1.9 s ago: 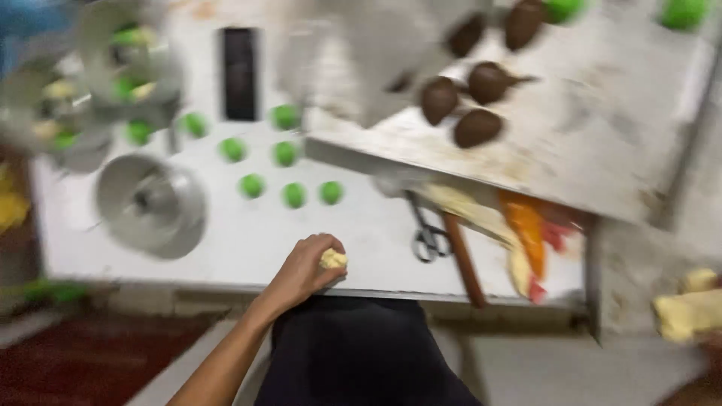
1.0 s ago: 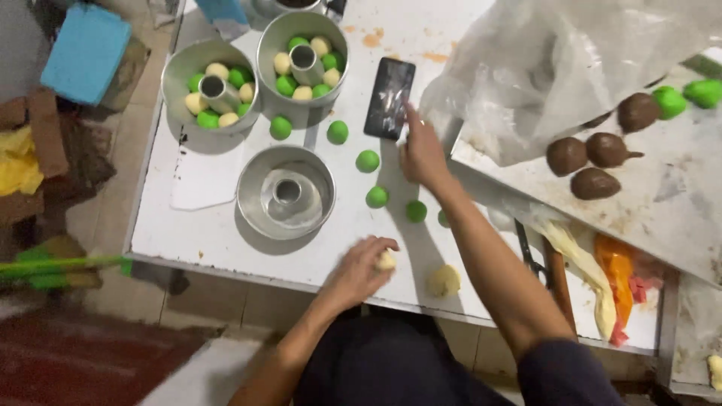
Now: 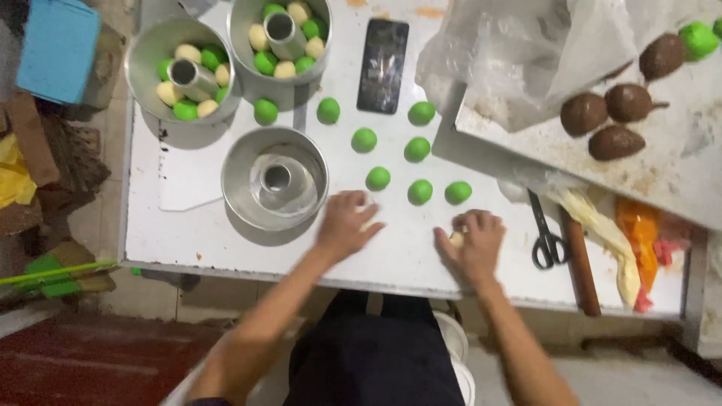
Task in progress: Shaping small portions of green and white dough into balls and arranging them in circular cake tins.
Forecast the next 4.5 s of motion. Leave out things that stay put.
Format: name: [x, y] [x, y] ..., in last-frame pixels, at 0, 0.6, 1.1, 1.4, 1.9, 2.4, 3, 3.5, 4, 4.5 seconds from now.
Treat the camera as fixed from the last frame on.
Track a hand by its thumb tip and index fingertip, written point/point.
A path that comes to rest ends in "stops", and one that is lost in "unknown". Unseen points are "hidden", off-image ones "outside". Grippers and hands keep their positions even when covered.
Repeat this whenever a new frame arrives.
white dough ball: [362, 227] [355, 236] [359, 239] [361, 240] [365, 243] [385, 268] [382, 217] [332, 211] [303, 214] [288, 232]
white dough ball: [458, 238] [467, 257] [455, 243] [449, 234] [450, 240] stops
left hand: [381, 230]/[374, 216] [370, 239]/[369, 231] [396, 231]/[387, 223] [384, 225]/[375, 216] [382, 247]/[373, 239] [385, 254]/[391, 240] [391, 226]/[391, 194] [331, 220]/[347, 194] [289, 224]/[302, 193] [275, 238]/[293, 216]
right hand: [438, 237]/[451, 233] [452, 251]/[457, 245] [428, 231]/[441, 223] [435, 230]/[448, 225] [433, 252]/[438, 245] [389, 274]/[388, 256] [386, 228]/[390, 214] [334, 213]/[328, 204] [292, 226]/[296, 183] [283, 235]/[269, 227]

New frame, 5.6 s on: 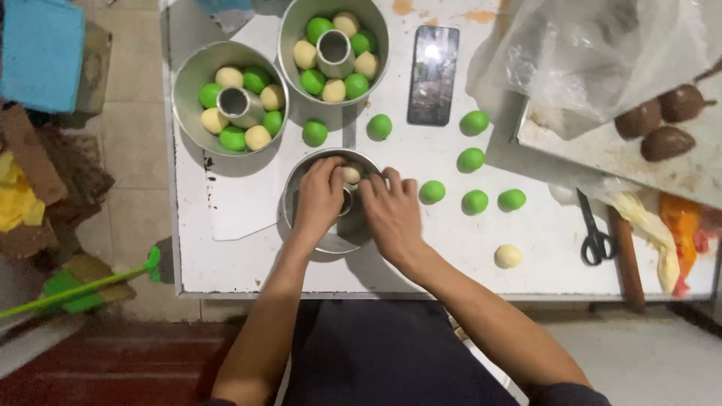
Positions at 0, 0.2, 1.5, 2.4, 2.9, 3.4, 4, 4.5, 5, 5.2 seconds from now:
white dough ball: [508, 256] [508, 256] [401, 227] [347, 198] [424, 223] [438, 247] [400, 273] [373, 277] [369, 258] [355, 236]
left hand: [337, 166]/[345, 161] [338, 169]/[343, 166] [336, 221]/[338, 207] [330, 202]/[327, 180] [442, 237]/[444, 208] [466, 268]/[453, 224] [412, 292]/[417, 266] [374, 306]/[383, 234] [359, 281]/[381, 238] [360, 254]/[359, 214]
right hand: [373, 195]/[363, 186] [363, 193]/[358, 188] [402, 247]/[395, 215] [368, 202]/[359, 180] [444, 240]/[446, 223] [461, 254]/[462, 243] [414, 289]/[409, 282] [384, 285]/[381, 278] [384, 264]/[383, 260] [395, 239]/[380, 222]

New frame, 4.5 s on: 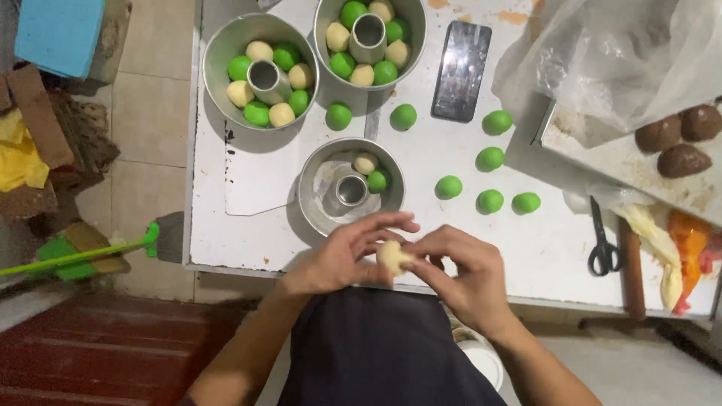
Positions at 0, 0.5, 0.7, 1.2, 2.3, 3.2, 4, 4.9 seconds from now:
white dough ball: [391, 256] [389, 237] [375, 215] [338, 159] [343, 160] [343, 160] hidden [375, 198]
green dough ball: [338, 116] [338, 116] [338, 116] [338, 116] [342, 110] [316, 175] [296, 206] [332, 172]
green dough ball: [403, 117] [403, 117] [403, 117] [403, 117] [436, 163] [431, 177] [409, 146] [409, 146]
left hand: [395, 281]/[406, 214] [384, 254]/[404, 217] [383, 230]/[384, 191] [356, 155]/[334, 148] [359, 119]/[325, 99] [319, 178]/[307, 143] [284, 202]/[291, 189] [340, 160]/[358, 154]
right hand: [407, 261]/[405, 253] [408, 241]/[409, 236] [419, 219]/[407, 200] [405, 184]/[408, 168] [441, 172]/[430, 136] [420, 188]/[436, 158] [343, 161]/[346, 157] [389, 217]/[381, 197]

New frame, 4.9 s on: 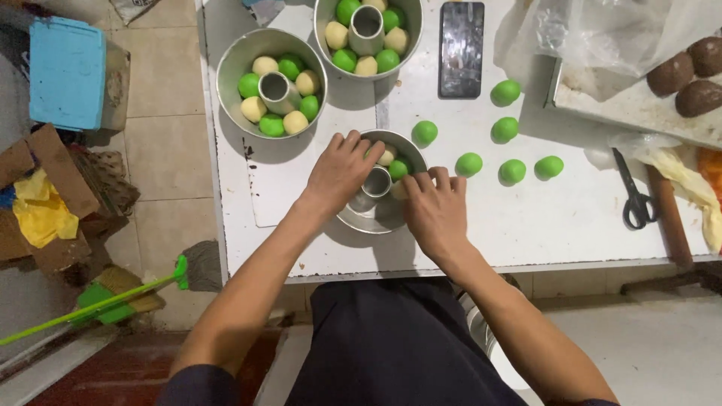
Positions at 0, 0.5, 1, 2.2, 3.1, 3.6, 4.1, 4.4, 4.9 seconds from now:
white dough ball: hidden hidden hidden outside outside outside [574, 232] [527, 235] [506, 236]
white dough ball: hidden hidden hidden outside outside outside outside [562, 220] [562, 228]
green dough ball: [354, 171] [367, 153] [362, 157] stops
green dough ball: [424, 133] [424, 133] hidden [416, 206] hidden hidden [391, 205] stops
left hand: [361, 158]/[378, 148] [355, 171]/[371, 153] [436, 140]/[441, 132] [443, 206]/[461, 186] outside outside [544, 240]/[538, 231] [515, 247]/[494, 216] [499, 249]/[488, 237]
right hand: [417, 205]/[406, 186] [407, 197]/[403, 185] [489, 187]/[497, 167] [700, 279]/[721, 272] outside outside [703, 221]/[713, 187] [556, 230]/[568, 208] [546, 228]/[556, 217]

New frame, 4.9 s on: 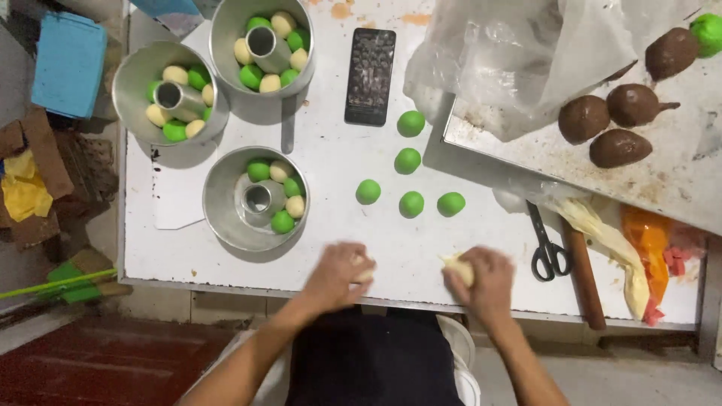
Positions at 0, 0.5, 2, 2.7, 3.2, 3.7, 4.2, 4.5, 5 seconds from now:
white dough ball: [364, 271] hidden [348, 265] [324, 315] [328, 303] [346, 277] [339, 260] [340, 264] [330, 270]
white dough ball: [460, 270] hidden [456, 272] [446, 261] stops
left hand: [380, 284]/[373, 269] [392, 261]/[389, 247] [363, 274]/[358, 261] [338, 310]/[346, 292] [346, 312]/[354, 278] [359, 290]/[365, 257] [358, 279]/[357, 237] [359, 277]/[361, 244] [338, 278]/[342, 252]
right hand: [442, 268]/[454, 257] [424, 252]/[437, 240] [439, 267]/[445, 258] [340, 329]/[341, 307] [347, 313]/[334, 296] [360, 299]/[358, 249] [355, 265]/[352, 255] [354, 271]/[341, 261] [346, 281]/[338, 251]

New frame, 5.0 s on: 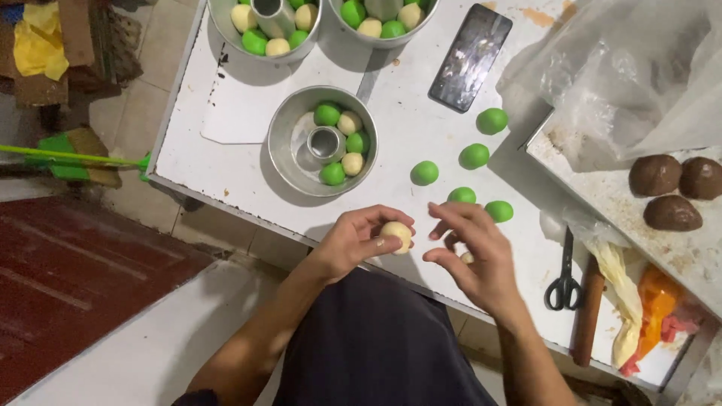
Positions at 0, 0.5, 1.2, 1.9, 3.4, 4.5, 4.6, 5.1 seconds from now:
white dough ball: [395, 237] [345, 223] [314, 121] [306, 119] stops
white dough ball: [467, 258] [467, 258] [467, 258] [467, 258] [315, 228] [315, 173] [315, 168] hidden
left hand: [403, 247]/[411, 223] [333, 231]/[350, 204] [303, 125]/[311, 119] [438, 262]/[455, 254] [300, 244]/[321, 214] [323, 176]/[308, 165] [318, 173]/[305, 162] [228, 162]/[230, 159]
right hand: [418, 253]/[420, 223] [359, 220]/[345, 214] [460, 282]/[477, 270] [473, 284]/[530, 271] [318, 237]/[321, 226] [413, 173]/[430, 159] [407, 172]/[417, 156] [292, 147]/[283, 134]

